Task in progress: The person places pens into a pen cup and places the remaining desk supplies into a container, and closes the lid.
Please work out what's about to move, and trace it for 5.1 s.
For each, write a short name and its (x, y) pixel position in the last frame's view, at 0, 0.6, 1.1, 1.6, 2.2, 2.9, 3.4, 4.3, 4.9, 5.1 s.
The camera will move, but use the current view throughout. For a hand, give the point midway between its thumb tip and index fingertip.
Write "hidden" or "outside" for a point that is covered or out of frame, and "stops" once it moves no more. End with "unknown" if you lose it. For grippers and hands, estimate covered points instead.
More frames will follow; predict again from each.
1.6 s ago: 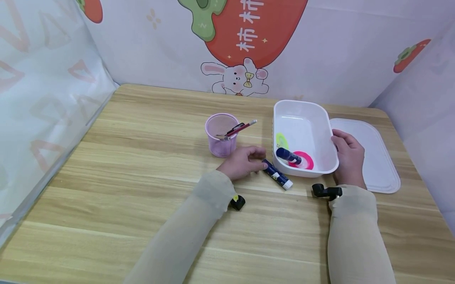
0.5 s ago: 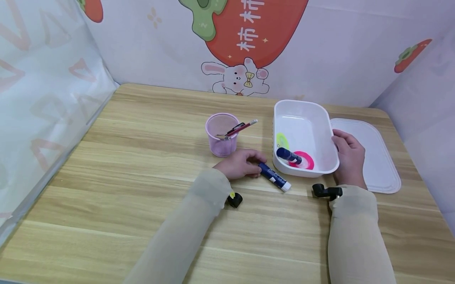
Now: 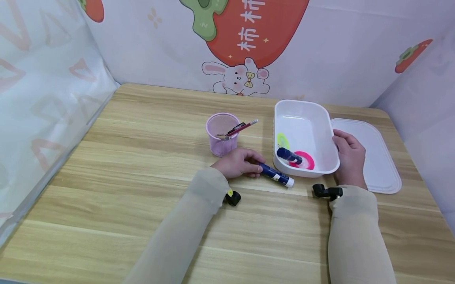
blue glue stick with white end: (276, 175) (277, 175) (280, 172) (283, 159) (288, 155) (288, 156) stops
left hand: (264, 168) (265, 168) (266, 165) (268, 155) (276, 153) (277, 153) (277, 153) (277, 153) (275, 151) (272, 148)

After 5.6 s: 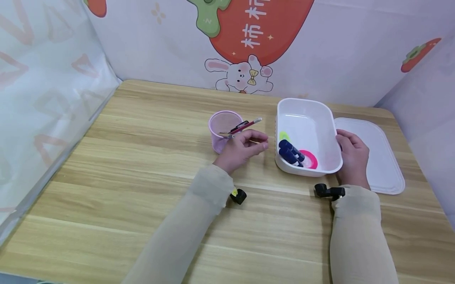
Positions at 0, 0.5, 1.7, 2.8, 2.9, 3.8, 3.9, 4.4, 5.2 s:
left hand: (269, 142) (276, 139) (281, 139) stops
right hand: (340, 129) (340, 129) (340, 130) (339, 129) (339, 129) (341, 129) (345, 129) (370, 134) (402, 159)

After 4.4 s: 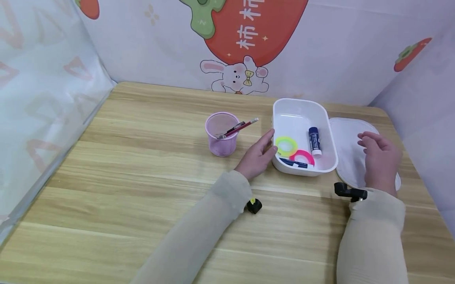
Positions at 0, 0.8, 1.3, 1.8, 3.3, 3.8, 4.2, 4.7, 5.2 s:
white plastic lid: (358, 150) (358, 150) (361, 158) (359, 158) hidden hidden hidden (348, 132) (339, 132)
right hand: (365, 132) (397, 157) (392, 164) (389, 168) unknown

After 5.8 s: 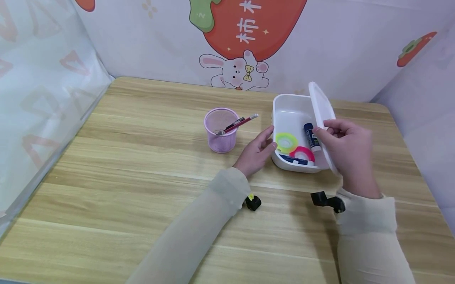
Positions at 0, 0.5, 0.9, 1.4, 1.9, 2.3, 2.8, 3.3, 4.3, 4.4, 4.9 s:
white plastic container: (304, 133) (297, 133) (284, 142) (283, 145) (283, 145) (283, 145) (283, 147) (283, 155) (282, 162) stops
white plastic lid: (326, 125) (321, 126) (319, 135) (317, 138) (317, 138) (317, 138) (317, 138) (316, 138) (312, 136) stops
right hand: (320, 123) (305, 131) (294, 141) (299, 133) (323, 126) (336, 123) (344, 126) (344, 131) (338, 129) (337, 130) (335, 131)

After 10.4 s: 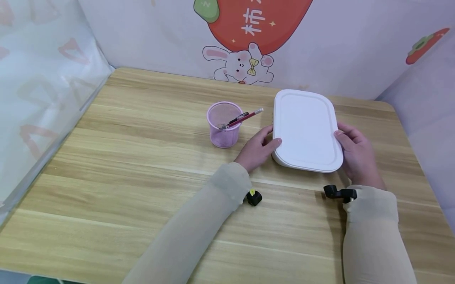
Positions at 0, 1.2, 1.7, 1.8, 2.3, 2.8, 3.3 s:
left hand: (280, 129) (280, 127) (280, 127) (280, 127) (281, 128) (279, 130) (271, 135)

